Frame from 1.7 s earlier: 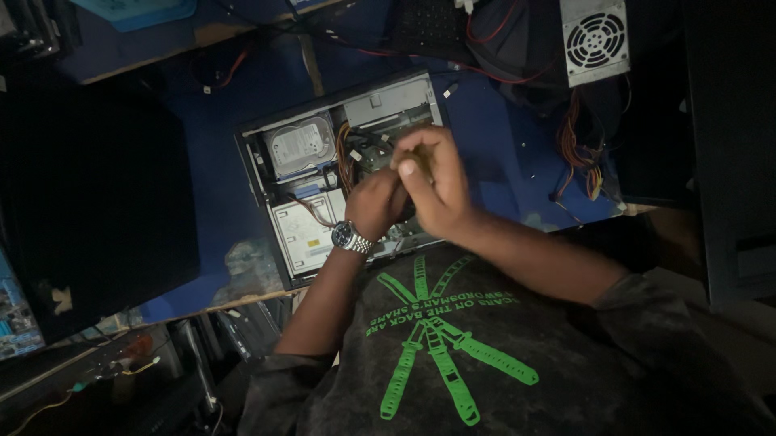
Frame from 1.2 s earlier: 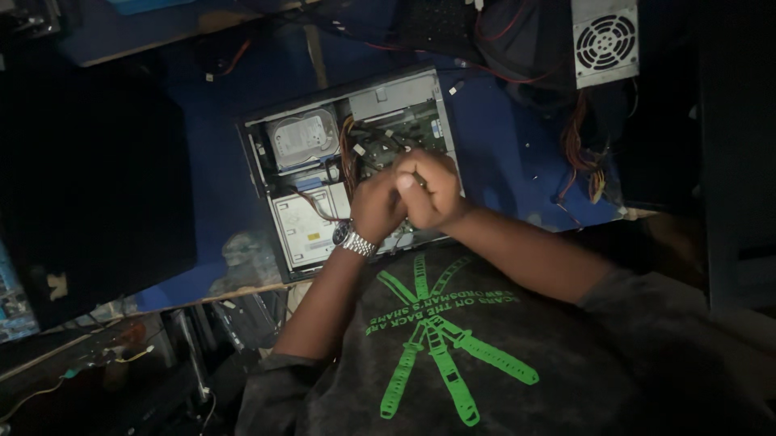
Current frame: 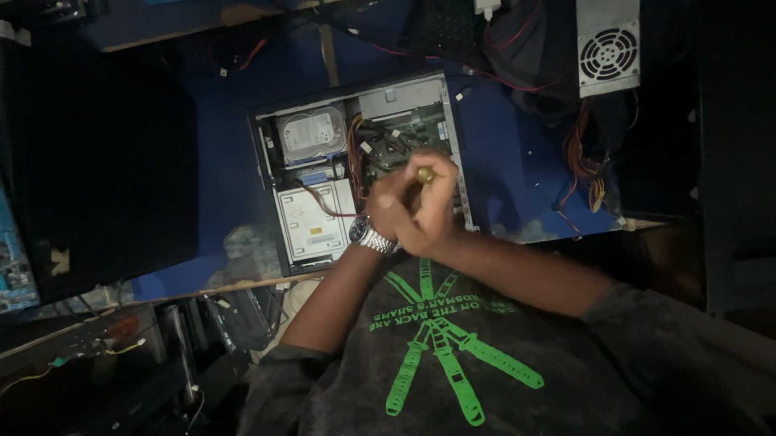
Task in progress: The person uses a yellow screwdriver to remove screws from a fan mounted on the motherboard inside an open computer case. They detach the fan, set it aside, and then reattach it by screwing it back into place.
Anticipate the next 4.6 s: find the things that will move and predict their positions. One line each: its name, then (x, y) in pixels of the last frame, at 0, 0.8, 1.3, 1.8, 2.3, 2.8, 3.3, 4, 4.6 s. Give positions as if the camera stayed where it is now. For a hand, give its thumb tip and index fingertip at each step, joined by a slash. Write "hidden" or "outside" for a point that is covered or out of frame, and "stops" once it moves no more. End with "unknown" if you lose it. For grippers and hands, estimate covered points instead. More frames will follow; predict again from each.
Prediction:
yellow-handled screwdriver: (422, 179) (410, 172) (416, 174) (419, 170) (414, 155) (413, 162) (422, 156) (419, 156) (426, 152)
left hand: (420, 180)/(420, 170) (415, 191)/(411, 183) (415, 183)/(409, 181) (417, 179)/(416, 170) (416, 175)/(413, 165) (416, 177)/(418, 172) (422, 175)/(420, 162) stops
right hand: (390, 191)/(410, 174) (399, 166)/(409, 185) (389, 175)/(398, 173) (381, 186)/(404, 168) (390, 161)/(405, 150) (405, 125)/(404, 162) (416, 134)/(434, 162) (406, 131)/(420, 157) (413, 122)/(429, 158)

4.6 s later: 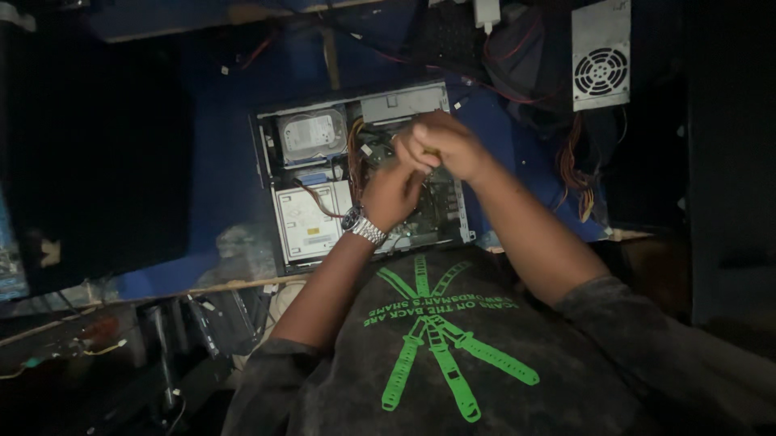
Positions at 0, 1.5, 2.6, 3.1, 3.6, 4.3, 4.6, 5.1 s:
yellow-handled screwdriver: (426, 155) (485, 148) (474, 144) (458, 150) (421, 148) (425, 142) (427, 140) (430, 146)
left hand: (423, 175)/(422, 167) (463, 167)/(465, 154) (462, 172)/(464, 162) (449, 161)/(446, 143) (417, 172)/(420, 159) (424, 164)/(427, 153) stops
right hand: (415, 123)/(429, 160) (455, 132)/(472, 134) (454, 130)/(458, 139) (441, 141)/(445, 132) (403, 119)/(403, 118) (407, 107)/(406, 108) (408, 106)/(406, 106) (413, 113)/(418, 120)

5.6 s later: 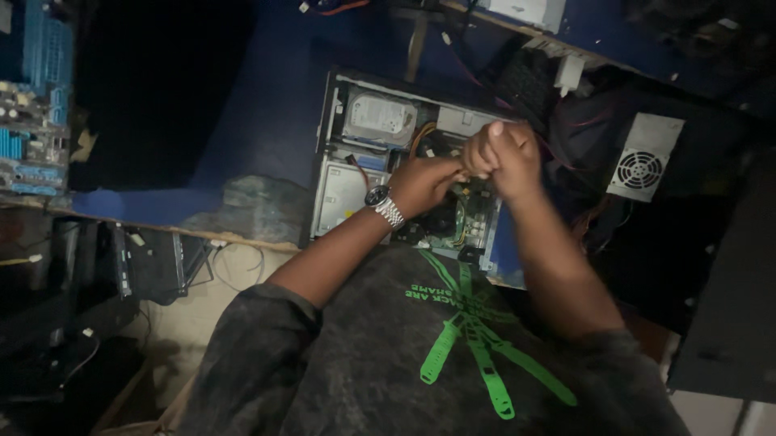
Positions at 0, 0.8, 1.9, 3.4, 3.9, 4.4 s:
yellow-handled screwdriver: (478, 162) (469, 162) (490, 165) (453, 154) (448, 148) (433, 154)
left hand: (463, 177)/(466, 170) (455, 182)/(458, 175) (463, 186)/(466, 175) (436, 172)/(440, 159) (436, 173)/(437, 163) (418, 175)/(425, 164)
right hand: (505, 117)/(498, 158) (482, 126)/(496, 166) (468, 163)/(485, 155) (462, 120)/(460, 152) (464, 112)/(446, 149) (448, 122)/(436, 139)

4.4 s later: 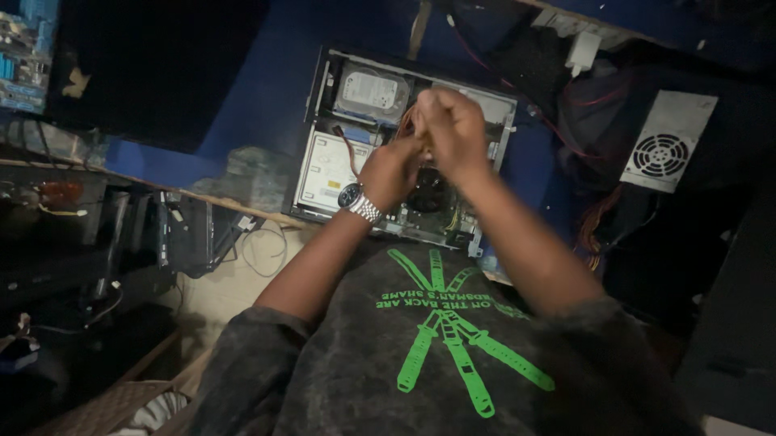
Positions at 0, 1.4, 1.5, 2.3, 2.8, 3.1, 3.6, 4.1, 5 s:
yellow-handled screwdriver: (430, 133) (435, 160) (430, 155) (294, 193) (294, 190) (323, 176) (333, 168) (335, 159) (442, 179)
left hand: (421, 159)/(428, 148) (424, 178)/(425, 168) (428, 172)/(424, 159) (338, 192)/(330, 184) (339, 193)/(329, 185) (360, 187)/(353, 176) (363, 188)/(356, 174) (364, 179)/(359, 166) (429, 208)/(431, 192)
right hand: (435, 90)/(430, 114) (436, 162)/(414, 148) (459, 150)/(430, 133) (432, 219)/(437, 165) (440, 223)/(443, 168) (444, 225)/(449, 168) (451, 225)/(454, 167) (455, 225)/(455, 167) (444, 198)/(460, 148)

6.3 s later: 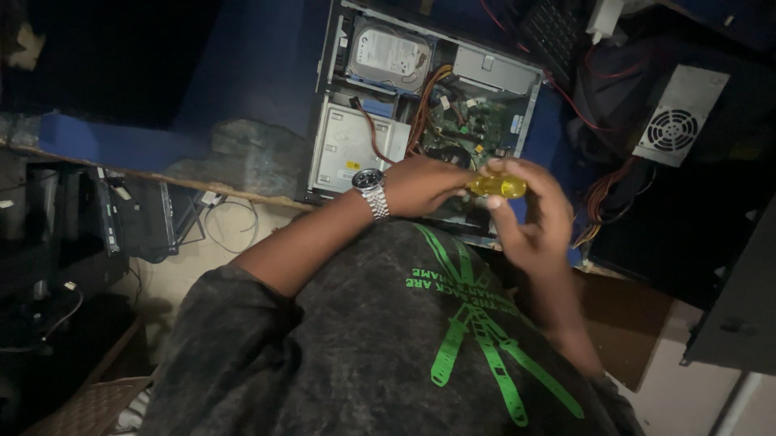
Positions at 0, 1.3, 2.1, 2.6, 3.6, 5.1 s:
yellow-handled screwdriver: (487, 185) (483, 196) (499, 201) (487, 203) (495, 208) (471, 194)
left hand: (463, 194)/(483, 181) (474, 202)/(492, 182) (487, 209)/(507, 183) (487, 216)/(506, 176) (484, 215)/(491, 195) (473, 205)/(483, 185)
right hand: (489, 194)/(504, 164) (503, 219)/(526, 208) (478, 216)/(531, 223) (475, 226)/(514, 210) (490, 200)/(535, 219) (486, 221)/(493, 191)

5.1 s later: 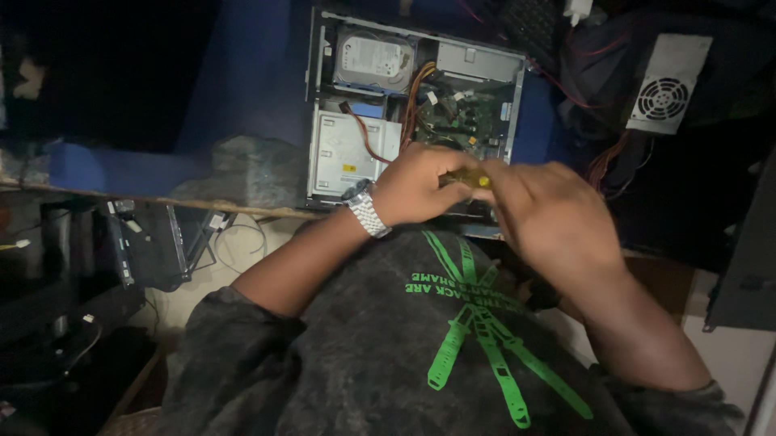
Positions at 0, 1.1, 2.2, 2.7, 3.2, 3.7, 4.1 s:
yellow-handled screwdriver: (468, 178) (464, 182) (503, 195) (521, 190) (511, 187) (487, 190) (495, 196)
left hand: (472, 191)/(479, 171) (463, 200)/(484, 168) (480, 201)/(490, 189) (499, 199)/(506, 188) (491, 198)/(506, 190) (491, 198)/(508, 178) (488, 206)/(500, 183)
right hand: (484, 199)/(487, 168) (482, 216)/(473, 177) (500, 208)/(520, 185) (515, 196)/(533, 180) (526, 205)/(539, 177) (501, 194)/(524, 193) (480, 192)/(501, 174)

